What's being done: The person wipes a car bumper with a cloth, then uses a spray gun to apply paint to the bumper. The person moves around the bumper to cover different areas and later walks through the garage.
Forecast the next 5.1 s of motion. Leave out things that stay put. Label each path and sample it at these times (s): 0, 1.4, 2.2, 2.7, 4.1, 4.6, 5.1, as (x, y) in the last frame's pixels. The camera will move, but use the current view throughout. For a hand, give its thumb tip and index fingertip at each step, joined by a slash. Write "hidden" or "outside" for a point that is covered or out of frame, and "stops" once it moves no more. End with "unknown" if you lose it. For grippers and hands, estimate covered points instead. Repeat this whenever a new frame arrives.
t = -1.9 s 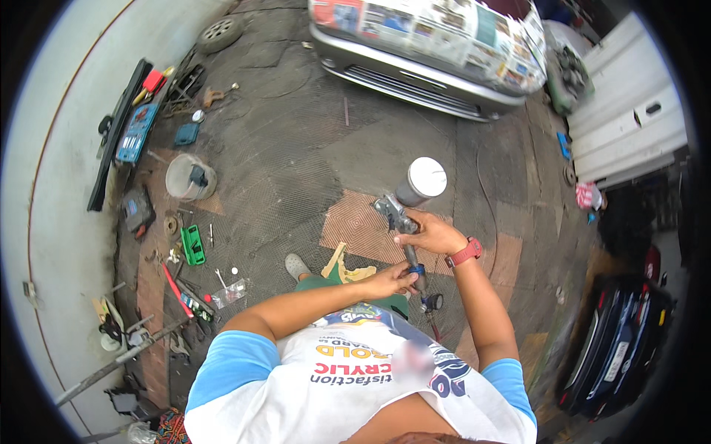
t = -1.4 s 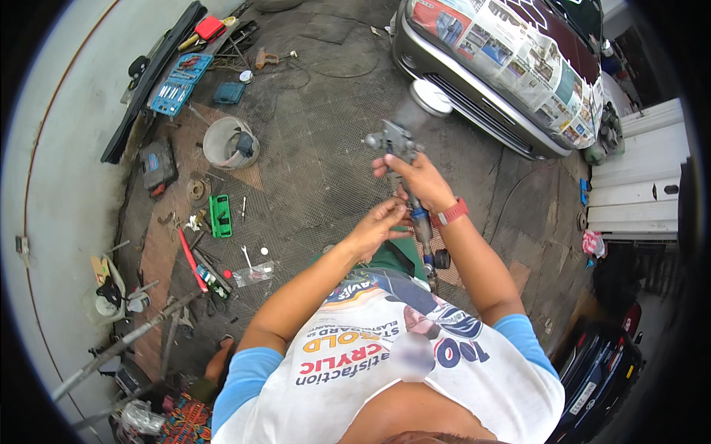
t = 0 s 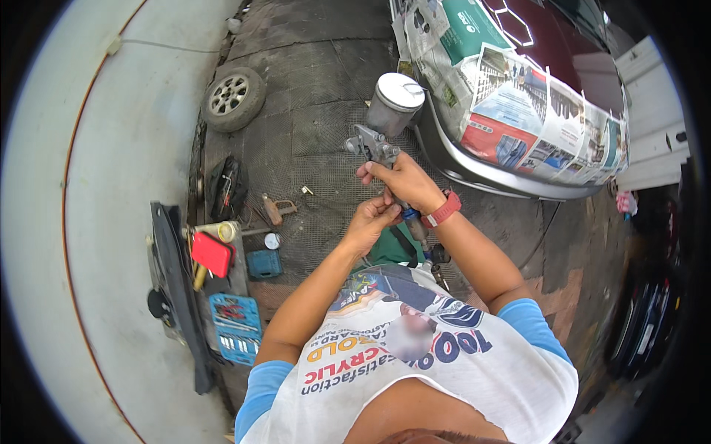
paint spray gun with metal cup: (381, 150) (357, 117) (375, 145) (383, 132) (405, 170) (417, 183) (394, 140)
red air hose: (442, 277) (417, 124) (352, 166) (355, 172) (335, 172) (340, 174) (335, 155)
left hand: (396, 206)/(402, 203) (260, 92)/(260, 92) (350, 142)/(351, 148) (360, 137)/(361, 141) (334, 129)/(345, 128) (335, 129)/(346, 128) (339, 132)/(350, 131)
right hand: (368, 166)/(364, 168) (349, 111)/(363, 117) (374, 137)/(381, 141) (379, 129)/(378, 127) (404, 170)/(403, 167) (417, 182)/(417, 180) (394, 139)/(397, 138)

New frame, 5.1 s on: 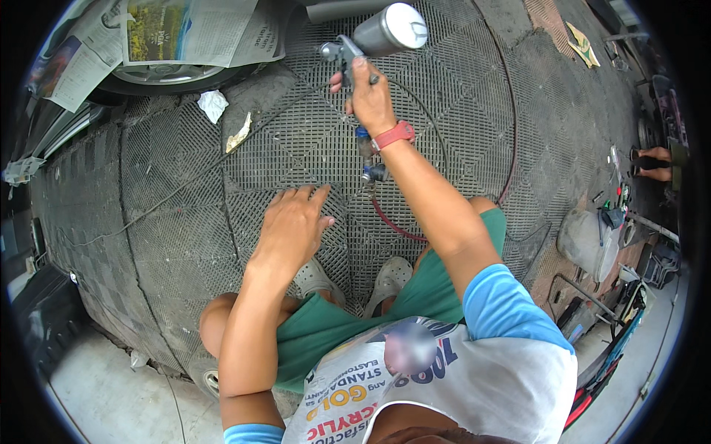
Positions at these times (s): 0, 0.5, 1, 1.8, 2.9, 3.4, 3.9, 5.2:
paint spray gun with metal cup: (355, 61) (490, 32) (402, 35) (518, 14) outside outside outside outside
red air hose: (394, 228) (427, 207) (410, 234) (442, 208) (449, 231) (454, 214) (444, 273) (447, 280)
left hand: (328, 218)/(324, 185) (330, 211)/(327, 178) (335, 197)/(330, 168) (334, 192)/(329, 159) (347, 181)/(343, 150) (349, 181)/(345, 149) (359, 176)/(355, 145) (358, 173)/(353, 141)
right hand: (361, 56)/(343, 59) (495, 24)/(472, 31) (400, 35)/(385, 39) (528, 8)/(496, 16) outside outside outside unknown

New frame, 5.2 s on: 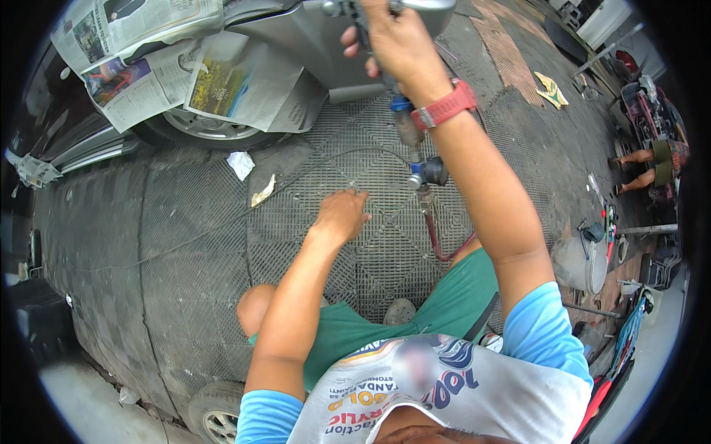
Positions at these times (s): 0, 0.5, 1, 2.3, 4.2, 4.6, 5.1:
paint spray gun with metal cup: (375, 44) (317, 83) (187, 150) (240, 138) (207, 104) (303, 126) (360, 136)
red air hose: (438, 250) (413, 279) (396, 262) (378, 274) (350, 255) (398, 281) (496, 232)
left hand: (368, 216)/(364, 194) (298, 142)/(293, 119) (189, 147)/(207, 136) (237, 135)/(258, 135) (179, 104)/(216, 85) (295, 125)/(317, 132) (354, 128)/(358, 145)
right hand: outside/(349, 25) (271, 99)/(303, 63) (352, 213)/(345, 164) (432, 205)/(440, 199) (445, 230)/(463, 222) (448, 239)/(465, 229) (406, 216)/(426, 182)

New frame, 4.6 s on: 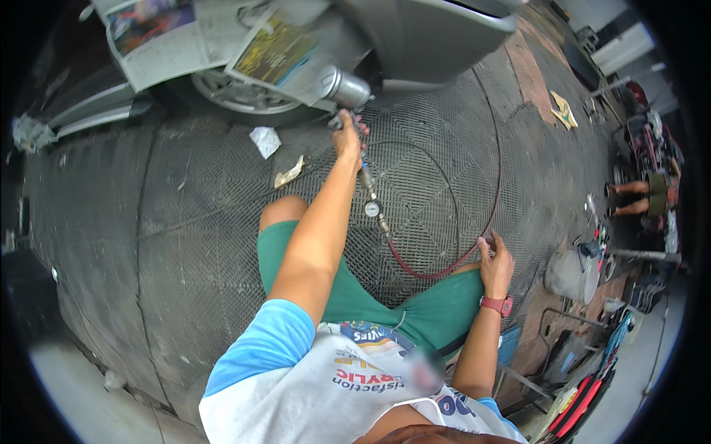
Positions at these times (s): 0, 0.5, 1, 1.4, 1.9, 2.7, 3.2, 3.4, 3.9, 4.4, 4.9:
paint spray gun with metal cup: (349, 111) (426, 134) (654, 131) (633, 45) (564, 28) outside outside outside outside outside outside
red air hose: (428, 275) (525, 239) (638, 73) (612, 181) (605, 166) (592, 58) (558, 11) outside outside outside (594, 55)
left hand: (342, 109)/(360, 119) (436, 128)/(415, 141) (646, 177)/(608, 120) (526, 241)/(511, 234) (558, 220)/(541, 213) (586, 107)/(576, 114) (564, 63)/(559, 70) (559, 40)/(556, 45) (536, 0)/(536, 4) (554, 28)/(553, 33) (597, 121)/(595, 125)
right hand: (480, 240)/(493, 233) (473, 218)/(483, 189) (654, 119)/(643, 114) unknown

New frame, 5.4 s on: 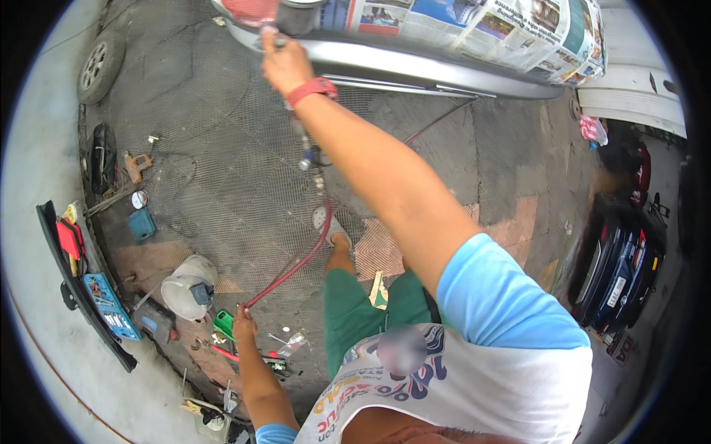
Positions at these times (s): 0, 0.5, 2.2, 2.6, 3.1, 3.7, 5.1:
paint spray gun with metal cup: (283, 39) (470, 92) (478, 131) (364, 106) (288, 98) (495, 139) (490, 134)
red air hose: (291, 272) (385, 271) (387, 182) (314, 195) (297, 197) (408, 182) (418, 165)
left hand: (247, 309)/(245, 306) (302, 284)/(296, 281) (320, 168)/(312, 167) (249, 195)/(243, 197) (245, 210)/(240, 212) (382, 172)/(373, 168) (376, 159)/(368, 156)
right hand: (267, 32)/(266, 48) (468, 82)/(450, 91) (485, 136)/(470, 122) (358, 114)/(359, 92) (284, 112)/(285, 90) (497, 144)/(485, 134) (490, 141)/(483, 128)

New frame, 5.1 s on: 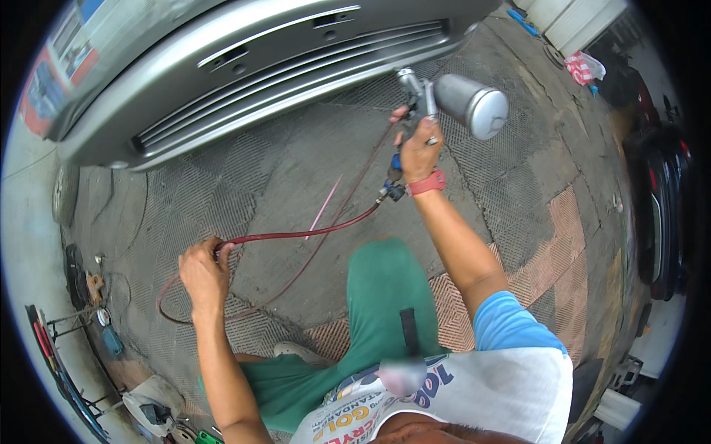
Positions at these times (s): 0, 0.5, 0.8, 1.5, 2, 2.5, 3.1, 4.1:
paint spray gun with metal cup: (428, 102) (181, 178) (107, 203) (298, 113) (474, 66) (517, 57) (304, 115) (185, 175)
red air hose: (291, 234) (176, 303) (153, 321) (228, 280) (351, 232) (365, 199) (243, 287) (198, 319)
left hand: (230, 247)/(217, 245) (147, 310)/(144, 311) (135, 341)/(134, 343) (200, 272)/(192, 270) (301, 240)/(289, 238) (312, 213)/(301, 213) (205, 276)/(197, 274) (159, 309)/(154, 307)
right hand: (430, 113)/(411, 101) (174, 197)/(176, 162) (102, 219)/(103, 191) (290, 125)/(295, 99) (483, 61)/(461, 73) (510, 47)/(499, 57) (296, 119)/(297, 117) (174, 183)/(184, 167)

